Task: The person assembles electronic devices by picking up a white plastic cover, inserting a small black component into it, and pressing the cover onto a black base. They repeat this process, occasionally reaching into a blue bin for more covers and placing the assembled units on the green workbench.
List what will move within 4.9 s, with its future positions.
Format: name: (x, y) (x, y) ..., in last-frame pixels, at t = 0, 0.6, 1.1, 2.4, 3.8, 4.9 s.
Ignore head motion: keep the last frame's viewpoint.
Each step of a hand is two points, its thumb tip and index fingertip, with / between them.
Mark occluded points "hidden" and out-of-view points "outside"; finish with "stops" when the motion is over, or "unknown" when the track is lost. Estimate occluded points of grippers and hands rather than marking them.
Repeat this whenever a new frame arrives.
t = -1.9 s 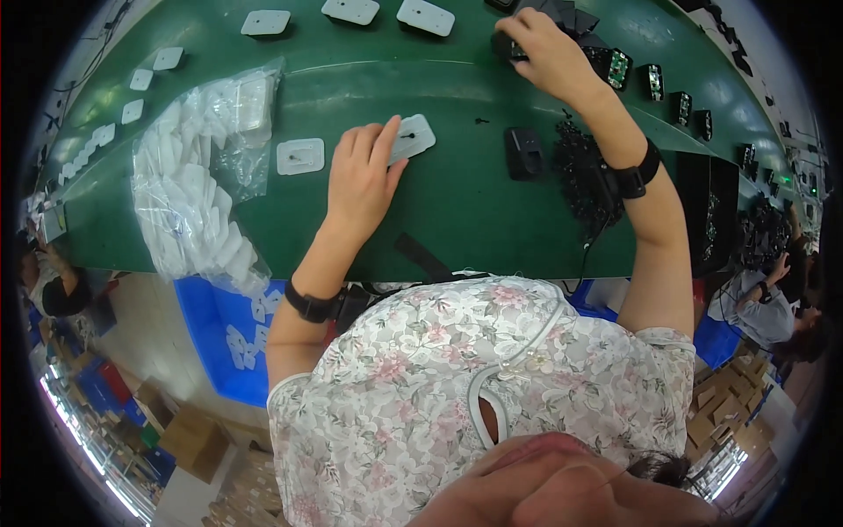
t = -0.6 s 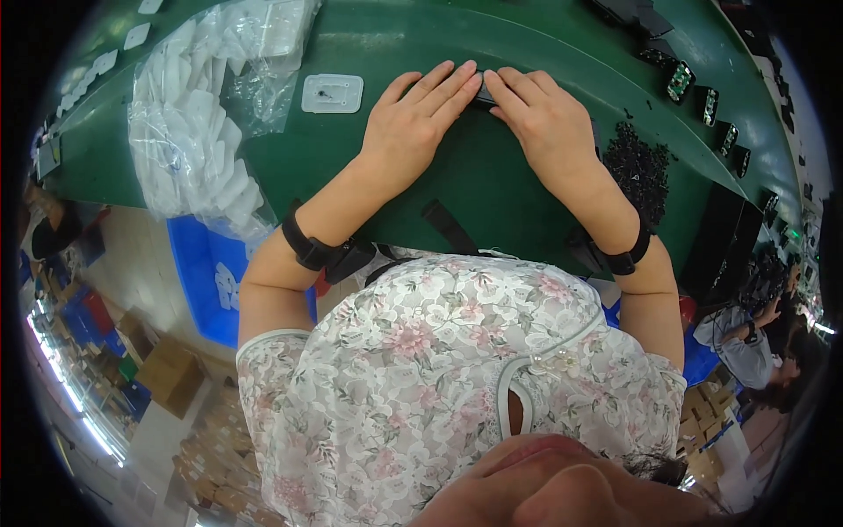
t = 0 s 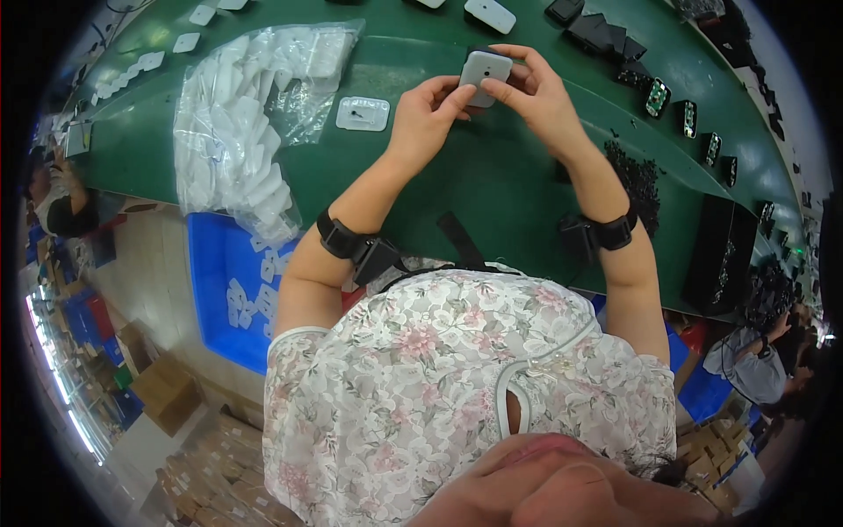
white plastic cover: (483, 76) outside outside stops
white plastic cover: (362, 115) (378, 117) (389, 125) hidden (511, 6) outside
black device base: (565, 9) (574, 18) (578, 23) (456, 122) hidden hidden
left hand: (471, 89)/(467, 79) (359, 137)/(367, 103) (379, 145)/(382, 101) (418, 135)/(444, 98) (194, 222)/(180, 210) (241, 162)/(222, 184)
right hand: (488, 79)/(487, 46) outside (588, 15)/(571, 5) (476, 132)/(466, 105) (517, 8)/outside (607, 42)/(598, 29)

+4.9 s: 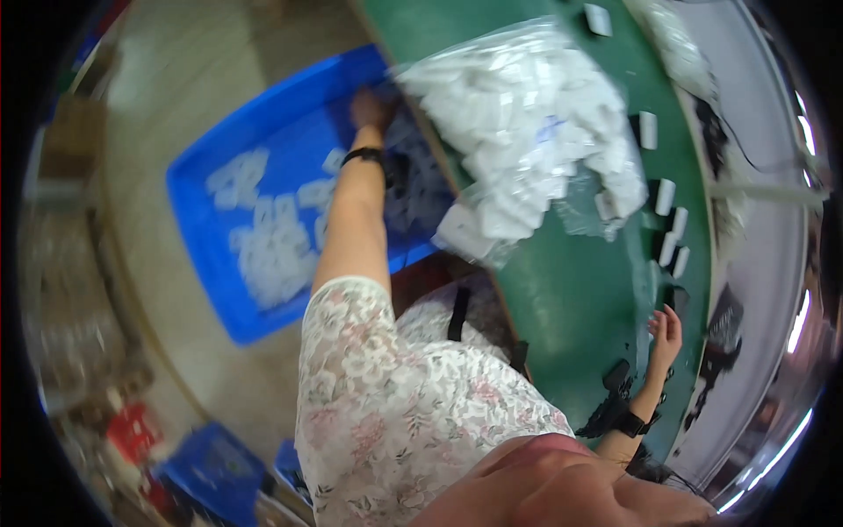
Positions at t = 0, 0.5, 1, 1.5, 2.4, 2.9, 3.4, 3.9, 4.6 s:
white plastic cover: hidden hidden hidden hidden hidden hidden (552, 242) (587, 291) (574, 307)
white plastic cover: hidden hidden hidden hidden hidden hidden hidden (599, 271) (582, 287)
black device base: hidden (689, 296) (689, 296) (689, 296) (683, 290) (687, 335) (669, 306) (656, 307) (654, 322)
left hand: (407, 100)/(375, 88) (545, 134)/(555, 120) (586, 199)/(599, 186) (512, 239)/(519, 225) (441, 149)/(453, 138) (368, 155)/(377, 151) (516, 185)/(514, 165) (579, 262)/(573, 248) (574, 230)/(598, 227)
right hand: (664, 318)/(667, 307) (628, 315)/(624, 309) (630, 316)/(626, 309) (639, 327)/(637, 319) (653, 284)/(680, 265) (666, 333)/(686, 323) (643, 296)/(663, 285) (629, 299)/(645, 277) (624, 320)/(640, 303)

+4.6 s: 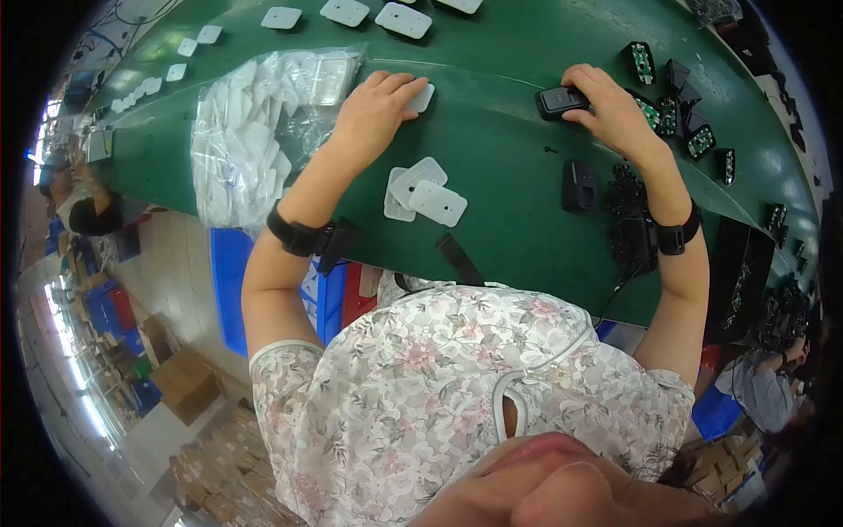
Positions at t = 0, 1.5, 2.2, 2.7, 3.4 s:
white plastic cover: (418, 97) hidden (516, 83) (531, 49) (524, 38)
black device base: (562, 101) (490, 116) (513, 79) (526, 59) hidden
left hand: (410, 110)/(421, 80) (434, 122)/(481, 99) (502, 103)/(502, 102) (399, 160)/(395, 144) (429, 225)/(452, 188)
right hand: (569, 110)/(561, 77) (509, 136)/(497, 103) (520, 81)/(520, 51) (531, 34)/(531, 33) (615, 43)/(622, 27)

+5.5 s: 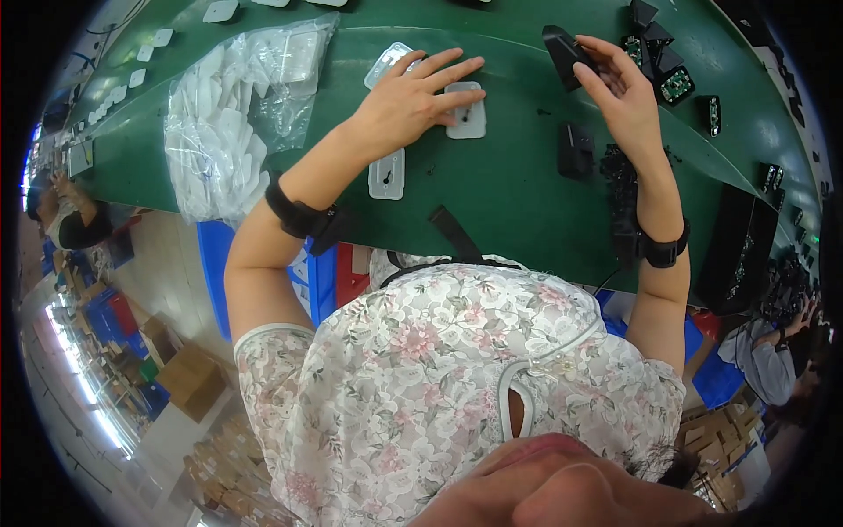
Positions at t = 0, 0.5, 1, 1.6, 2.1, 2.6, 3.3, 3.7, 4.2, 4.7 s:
white plastic cover: (465, 111) (483, 107) hidden hidden hidden hidden hidden hidden (517, 18) outside
white plastic cover: (391, 65) (391, 65) (391, 65) (391, 65) (391, 65) (391, 65) (391, 65) (391, 65) (419, 60) (410, 66)
black device base: (568, 58) (501, 99) (500, 112) (490, 95) (492, 97) (486, 102) (490, 102) (508, 91) hidden hidden
left hand: (451, 114)/(478, 92) (451, 94)/(479, 67) (440, 124)/(490, 97) (442, 103)/(481, 78) (431, 106)/(483, 87) (424, 116)/(472, 97) (432, 116)/(479, 99) (486, 100)/(484, 74) (428, 62)/(424, 44) (419, 106)/(393, 61)
right hand: (573, 68)/(576, 40) (514, 115)/(512, 87) (517, 133)/(507, 101) (506, 110)/(500, 81) (505, 115)/(501, 87) (504, 125)/(496, 95) (506, 125)/(497, 97) (520, 89)/(517, 64) outside outside

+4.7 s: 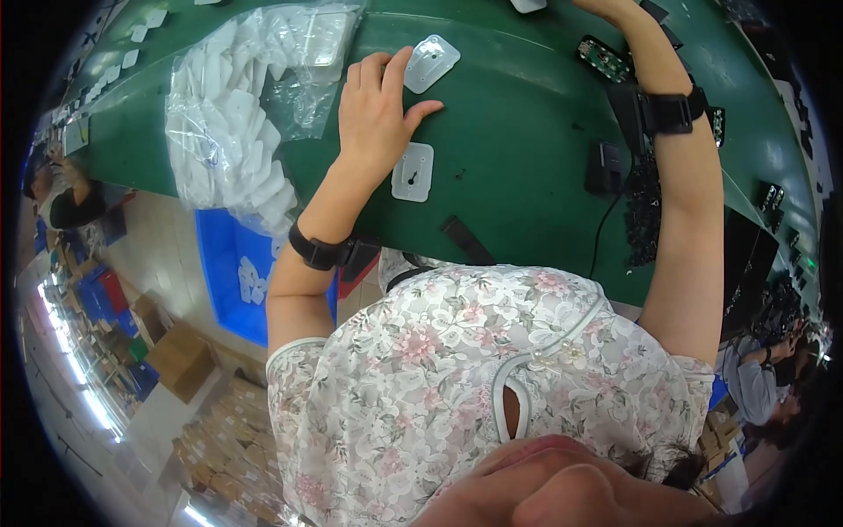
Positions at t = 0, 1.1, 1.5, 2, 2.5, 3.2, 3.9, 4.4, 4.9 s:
white plastic cover: (412, 171) (417, 168) (483, 127) (500, 112) (518, 98) (531, 3) stops
black device base: (603, 58) (553, 75) (517, 104) (491, 120) (512, 71) hidden hidden hidden hidden
left hand: (430, 101)/(406, 53) (393, 169)/(437, 146) (460, 126)/(478, 82) (436, 127)/(481, 107) (495, 109)/(487, 81) (349, 136)/(344, 109) (219, 223)/(211, 215) (287, 245)/(281, 249) (341, 163)/(314, 163)
right hand: outside (560, 94)/(554, 55) (535, 127)/(531, 92) (508, 143)/(497, 112) (531, 105)/(525, 58) (573, 1)/outside (684, 52)/(691, 38) (633, 17)/(626, 2) (636, 11)/outside

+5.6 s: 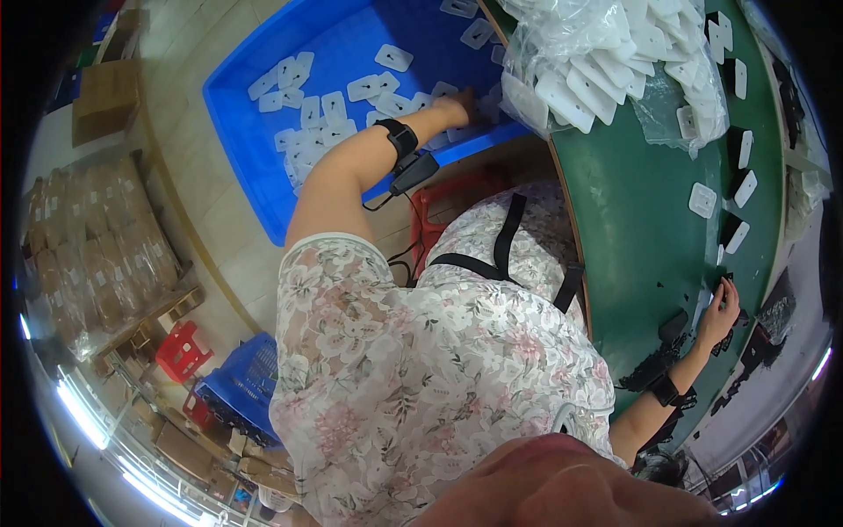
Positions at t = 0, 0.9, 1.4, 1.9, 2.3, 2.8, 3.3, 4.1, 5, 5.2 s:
white plastic cover: hidden hidden (579, 59) (670, 211) (651, 221) (651, 221) (644, 243) (616, 188) hidden hidden
white plastic cover: hidden hidden hidden (662, 228) (667, 217) (664, 234) (671, 221) (670, 255) hidden hidden
white plastic cover: hidden hidden hidden (683, 223) (703, 202) stops
white plastic cover: hidden hidden hidden (689, 218) (703, 226) (721, 236) stops
black device base: hidden (733, 300) (734, 302) (707, 283) (704, 279) (721, 300) (701, 297) (716, 308) (696, 289) (701, 289)
left hand: (488, 120)/(469, 95) (409, 71)/(400, 54) (561, 70)/(563, 28) (659, 220)/(664, 194) (655, 198)/(680, 196) (650, 233)/(677, 242) (644, 241)/(658, 246) (662, 237)/(691, 262) (665, 246)/(688, 269) (674, 254)/(694, 255)
right hand: (722, 283)/(724, 275) (721, 289)/(736, 291) (723, 281)/(729, 268) (703, 266)/(704, 263) (681, 270)/(701, 258) (696, 286)/(715, 281) (678, 286)/(698, 280) (689, 300)/(705, 295) (672, 290)/(690, 279) (685, 285)/(696, 272)

